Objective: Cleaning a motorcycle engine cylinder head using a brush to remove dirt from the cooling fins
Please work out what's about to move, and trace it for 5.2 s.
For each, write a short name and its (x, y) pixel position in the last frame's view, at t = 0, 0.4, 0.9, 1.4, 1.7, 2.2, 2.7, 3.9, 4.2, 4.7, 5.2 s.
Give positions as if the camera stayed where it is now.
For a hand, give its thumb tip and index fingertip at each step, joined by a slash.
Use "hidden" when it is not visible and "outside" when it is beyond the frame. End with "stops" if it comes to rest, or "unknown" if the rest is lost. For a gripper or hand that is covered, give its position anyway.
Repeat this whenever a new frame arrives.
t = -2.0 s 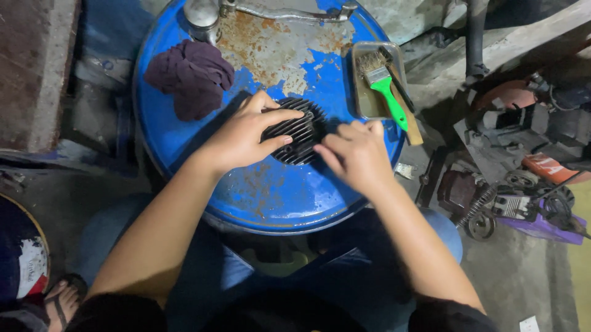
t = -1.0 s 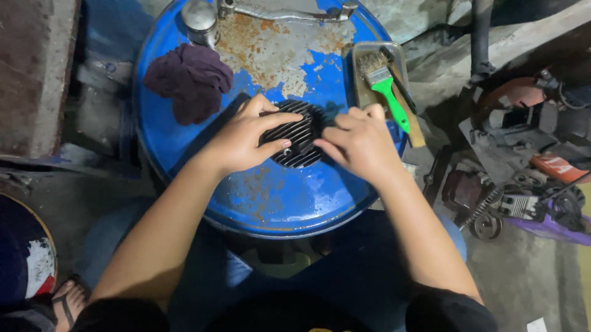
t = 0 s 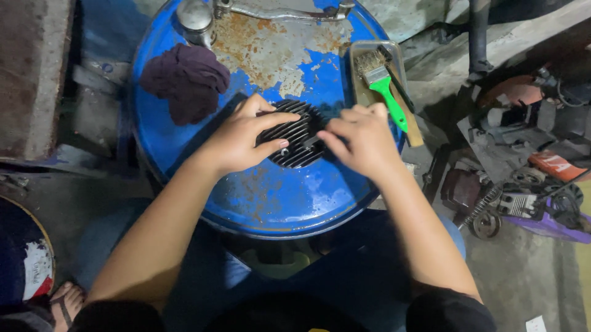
left hand: (284, 143)/(296, 118) (285, 143)/(297, 118) (281, 135)/(296, 117) (281, 137)/(296, 119) (282, 137)/(296, 120) (282, 137)/(297, 114) (280, 136)/(293, 109) (281, 137)/(292, 106) (279, 136)/(293, 107) (280, 136)/(293, 106) (275, 127)/(291, 102)
right hand: (319, 135)/(332, 137) (308, 139)/(323, 141) (309, 137)/(324, 141) (307, 134)/(323, 138) (297, 142)/(314, 145) (305, 137)/(322, 140) (320, 128)/(336, 129) (312, 126)/(327, 127) (302, 129)/(318, 132) (304, 126)/(318, 127) (298, 130)/(317, 132)

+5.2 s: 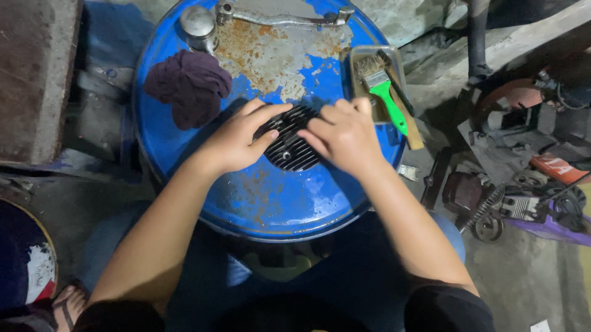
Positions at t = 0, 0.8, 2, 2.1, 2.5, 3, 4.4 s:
thin metal-handled brush: hidden hidden (355, 113) (344, 120) (346, 120) (344, 120) (343, 115)
right hand: (299, 134)/(318, 135) (283, 139)/(301, 141) (348, 111)/(362, 113) (337, 121)/(352, 123) (339, 123)/(351, 122) (337, 121)/(353, 123) (340, 115)/(353, 118)

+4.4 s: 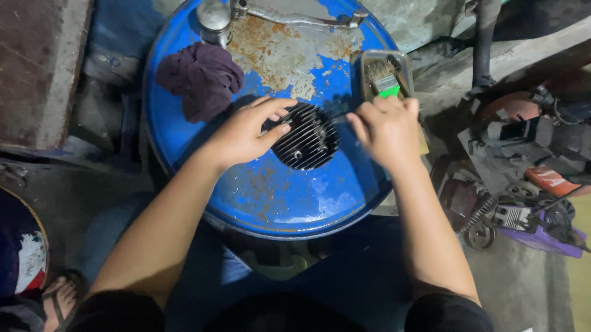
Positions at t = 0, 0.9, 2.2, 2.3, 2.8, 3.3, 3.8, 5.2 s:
thin metal-handled brush: (353, 117) (332, 105) (335, 104) (334, 104) hidden hidden hidden (336, 121)
left hand: (286, 128)/(296, 103) (275, 117)/(290, 98) (275, 115)/(290, 98) (275, 115)/(290, 97) (275, 115)/(291, 97) (272, 114)/(290, 98) (273, 117)/(290, 100) (273, 102)/(286, 91)
right hand: (350, 117)/(362, 120) (324, 105)/(336, 106) (328, 100)/(341, 108) (329, 101)/(342, 108) (317, 115)/(331, 117) (308, 118)/(323, 122) (308, 119)/(321, 123) (296, 131)/(312, 135)

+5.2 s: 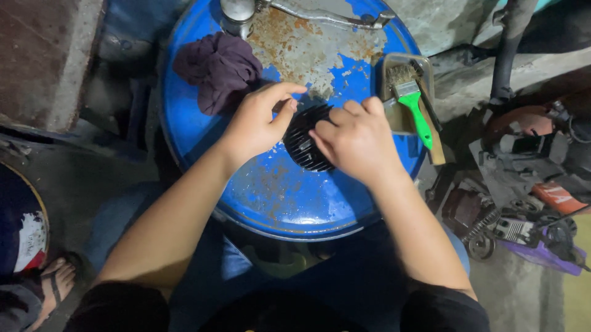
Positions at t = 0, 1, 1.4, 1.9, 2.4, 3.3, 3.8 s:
black finned cylinder head: (311, 137) (312, 134) (312, 133) (315, 134) (320, 135) (324, 135) (325, 135)
thin metal-handled brush: (356, 124) (344, 132) (343, 141) (374, 149) (358, 176) (367, 169) (373, 161)
left hand: (292, 100)/(306, 89) (293, 105)/(308, 96) (295, 103)/(310, 93) (286, 109)/(307, 86) (288, 105)/(304, 87) (307, 117)/(319, 99) (319, 143)/(318, 101)
right hand: (313, 131)/(329, 137) (301, 144)/(317, 149) (301, 151)/(318, 157) (344, 148)/(358, 157) (351, 183)/(355, 181) (364, 182)/(357, 174) (375, 174)/(368, 166)

